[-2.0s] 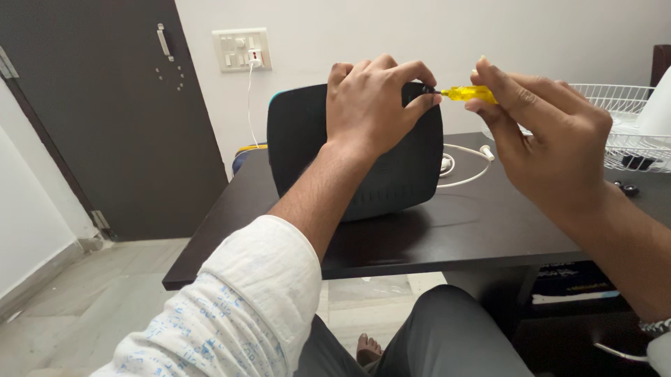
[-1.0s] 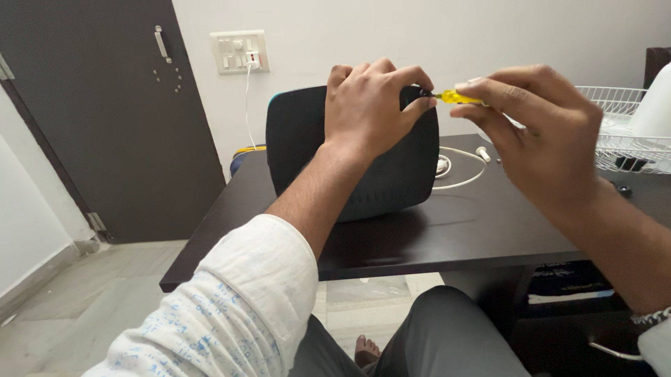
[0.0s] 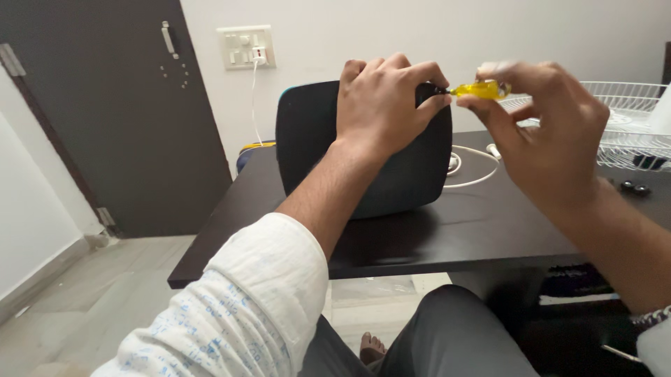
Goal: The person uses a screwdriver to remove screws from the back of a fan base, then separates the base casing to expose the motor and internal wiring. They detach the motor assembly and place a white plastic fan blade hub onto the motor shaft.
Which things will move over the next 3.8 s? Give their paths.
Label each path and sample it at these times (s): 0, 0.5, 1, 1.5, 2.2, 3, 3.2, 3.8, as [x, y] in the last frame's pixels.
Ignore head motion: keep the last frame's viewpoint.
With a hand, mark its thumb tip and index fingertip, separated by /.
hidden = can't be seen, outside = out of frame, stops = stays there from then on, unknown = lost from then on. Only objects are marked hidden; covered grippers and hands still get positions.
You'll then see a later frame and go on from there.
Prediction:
yellow-handled screwdriver: [474, 90] [473, 87] [450, 122] [476, 82] [469, 87] [577, 100] [564, 123] [544, 128]
black rubber foot with screw: [438, 90] [436, 92] [434, 94] [431, 93] [435, 94] [447, 79] stops
left hand: [448, 101]/[436, 87] [448, 101]/[437, 89] [437, 101]/[433, 85] [448, 100]/[434, 88] [450, 103]/[436, 88] [377, 114]/[363, 62] [360, 125]/[341, 72] [399, 118]/[367, 83]
right hand: [460, 100]/[491, 66] [477, 88]/[481, 59] [435, 138]/[449, 113] [486, 82]/[489, 54] [469, 92]/[479, 71] [625, 47]/[609, 51] [609, 70]/[587, 73] [578, 80]/[568, 90]

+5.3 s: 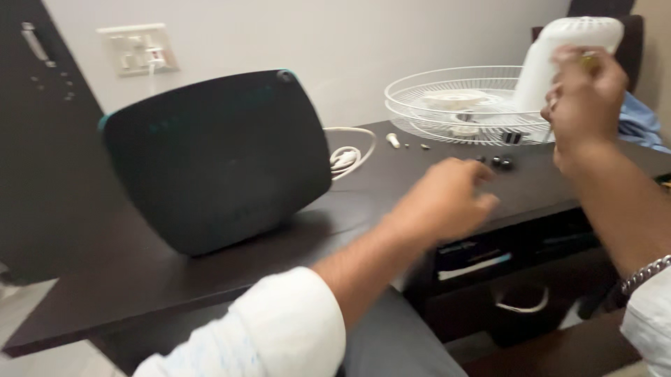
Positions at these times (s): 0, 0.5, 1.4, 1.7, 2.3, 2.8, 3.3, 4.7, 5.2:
yellow-handled screwdriver: [585, 67] [531, 140] [386, 129] [311, 140] [180, 163] [186, 137] [232, 121] [233, 99] [225, 99]
black fan base: [222, 159] [222, 159] [222, 159] [222, 159] [222, 159] [222, 159] [222, 159] [256, 169] [258, 169]
black rubber foot with screw: [481, 160] [479, 162] [365, 168] [274, 164] [132, 162] [147, 151] [182, 150] [189, 122] [191, 125]
left hand: [488, 202]/[486, 179] [475, 165]/[486, 157] [369, 176]/[370, 163] [275, 174]/[277, 156] [141, 167]/[140, 154] [150, 159]/[151, 141] [176, 168]/[182, 140] [225, 179]/[183, 94] [226, 179]/[186, 99]
right hand: [563, 58]/[561, 66] [504, 150]/[511, 142] [358, 135]/[366, 137] [278, 144]/[283, 137] [132, 182]/[130, 154] [143, 164]/[146, 142] [192, 158]/[194, 133] [194, 121]/[195, 115] [199, 126]/[205, 115]

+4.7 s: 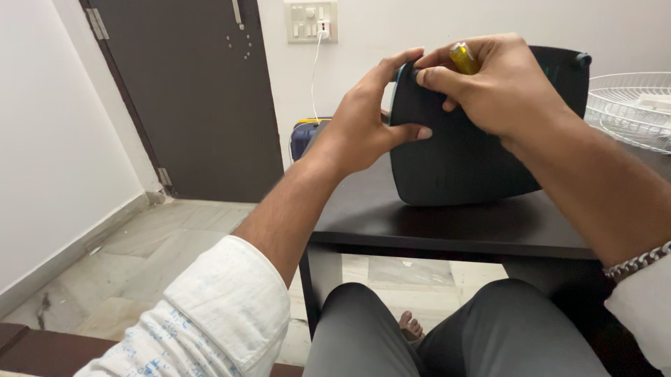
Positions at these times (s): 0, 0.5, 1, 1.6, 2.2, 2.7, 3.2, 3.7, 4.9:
yellow-handled screwdriver: [464, 60] [451, 60] [457, 58] [456, 62] [483, 51] [484, 96] [465, 101] [453, 98] [426, 79]
black rubber foot with screw: [415, 75] [411, 79] [411, 76] [413, 77] [397, 84] stops
left hand: [429, 133]/[420, 49] [428, 134]/[418, 54] [429, 135]/[417, 56] [432, 135]/[418, 52] [410, 90]/[401, 68] [405, 89]/[400, 72] [404, 92]/[402, 73] [402, 91]/[402, 73] [389, 90]/[394, 79]
right hand: [421, 75]/[419, 71] [420, 81]/[423, 73] [418, 80]/[419, 70] [418, 78]/[419, 74] [443, 52]/[437, 48] [434, 82]/[438, 77] [427, 103]/[434, 86] [424, 114]/[425, 89] [406, 105]/[416, 48]

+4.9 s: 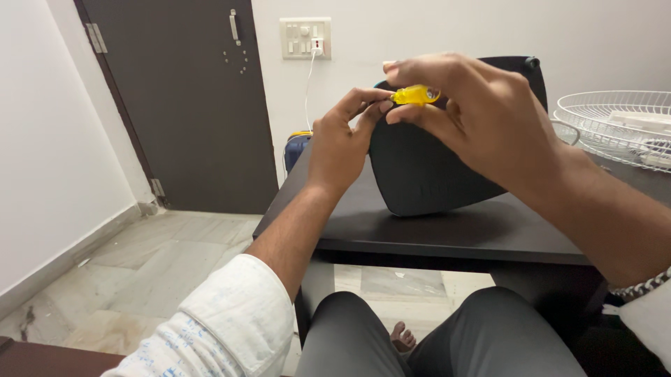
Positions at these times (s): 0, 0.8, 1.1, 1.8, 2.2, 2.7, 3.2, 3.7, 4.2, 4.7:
yellow-handled screwdriver: [413, 96] hidden hidden [392, 102] [394, 97] [395, 91] hidden hidden hidden hidden
black fan base: [457, 136] [445, 142] [445, 139] [444, 137] [446, 135] [446, 139] [449, 137] [451, 136] [447, 137] [445, 138]
black rubber foot with screw: [386, 98] hidden hidden hidden [360, 98] [364, 96] [368, 97] hidden hidden hidden
left hand: [381, 105]/[386, 95] [369, 106]/[372, 93] [368, 107]/[373, 92] [366, 105]/[371, 85] [368, 103]/[364, 84] [366, 105]/[365, 86] [373, 111]/[368, 83] [376, 107]/[363, 84] [363, 107]/[365, 91] [365, 105]/[368, 94]
right hand: [395, 120]/[403, 68] [391, 115]/[373, 93] [385, 128]/[372, 102] [384, 125]/[377, 116] [378, 135]/[368, 115] [379, 120]/[373, 103] [374, 148]/[368, 135] [374, 133]/[371, 117] [386, 123]/[372, 112] [386, 118]/[364, 98]

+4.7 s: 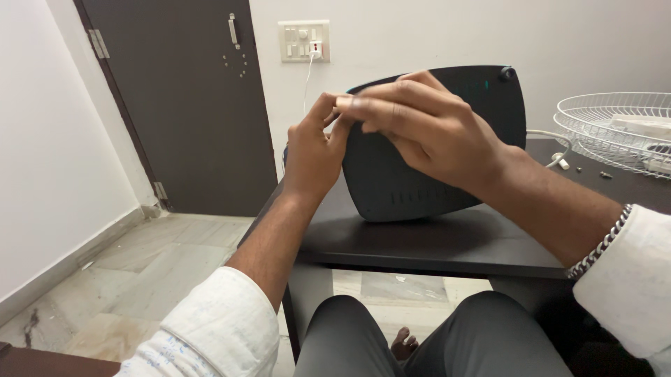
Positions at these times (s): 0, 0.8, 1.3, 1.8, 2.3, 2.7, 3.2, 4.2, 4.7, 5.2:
yellow-handled screwdriver: hidden [369, 129] [364, 107] [361, 104] [361, 112] [362, 118] [365, 109] [653, 145] outside outside
black fan base: [432, 143] [434, 144] [434, 143] [435, 143] [433, 142] [434, 143] [434, 143] [420, 132] stops
black rubber foot with screw: hidden hidden [347, 104] hidden hidden hidden [348, 104] [336, 98] [330, 95] [330, 95]
black rubber foot with screw: hidden hidden hidden hidden hidden hidden hidden hidden [653, 193] [641, 181]
left hand: [351, 111]/[354, 100] [346, 112]/[348, 91] [354, 113]/[348, 95] [357, 108]/[358, 96] [349, 109]/[349, 93] [352, 113]/[352, 92] [355, 107]/[350, 96] [427, 79]/[416, 54] [583, 140]/[573, 113] [575, 146]/[574, 115]
right hand: [367, 126]/[343, 106] [366, 130]/[346, 117] [354, 126]/[363, 103] [366, 114]/[346, 85] [373, 122]/[350, 107] [371, 146]/[354, 128] [381, 134]/[365, 118] [616, 148]/[617, 143] [669, 202]/outside [643, 193]/[652, 181]

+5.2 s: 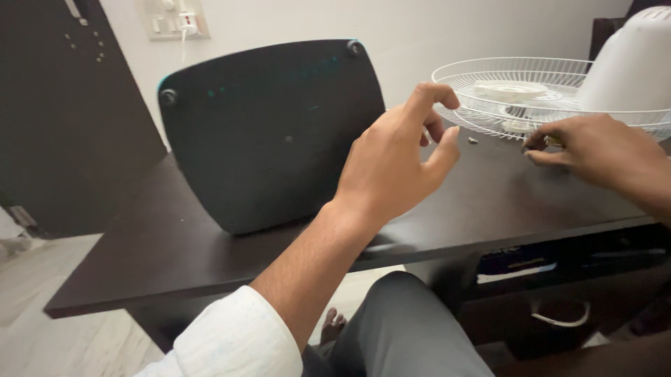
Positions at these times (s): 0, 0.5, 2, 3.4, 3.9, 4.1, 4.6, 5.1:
yellow-handled screwdriver: [553, 141] [452, 171] [419, 182] hidden [399, 182] [400, 186] [457, 158] [442, 211]
black fan base: [277, 136] [277, 136] [277, 136] [285, 150] [277, 149] [278, 148] [272, 145] [271, 148]
black rubber foot with screw: [526, 150] [412, 173] [385, 181] [382, 189] [375, 186] [373, 188] stops
left hand: [453, 136]/[449, 102] [276, 147]/[240, 108] [336, 74]/[291, 0] [365, 77]/[310, 59] [354, 75]/[302, 63] [349, 77]/[300, 59] [374, 188]/[373, 138] [368, 203]/[366, 185]
right hand: [528, 162]/[535, 148] [414, 180]/[417, 173] [392, 190]/[391, 182] [383, 191]/[378, 172] [375, 192]/[382, 161] [373, 197]/[375, 168] [432, 161]/[418, 144] [423, 212]/[419, 199]

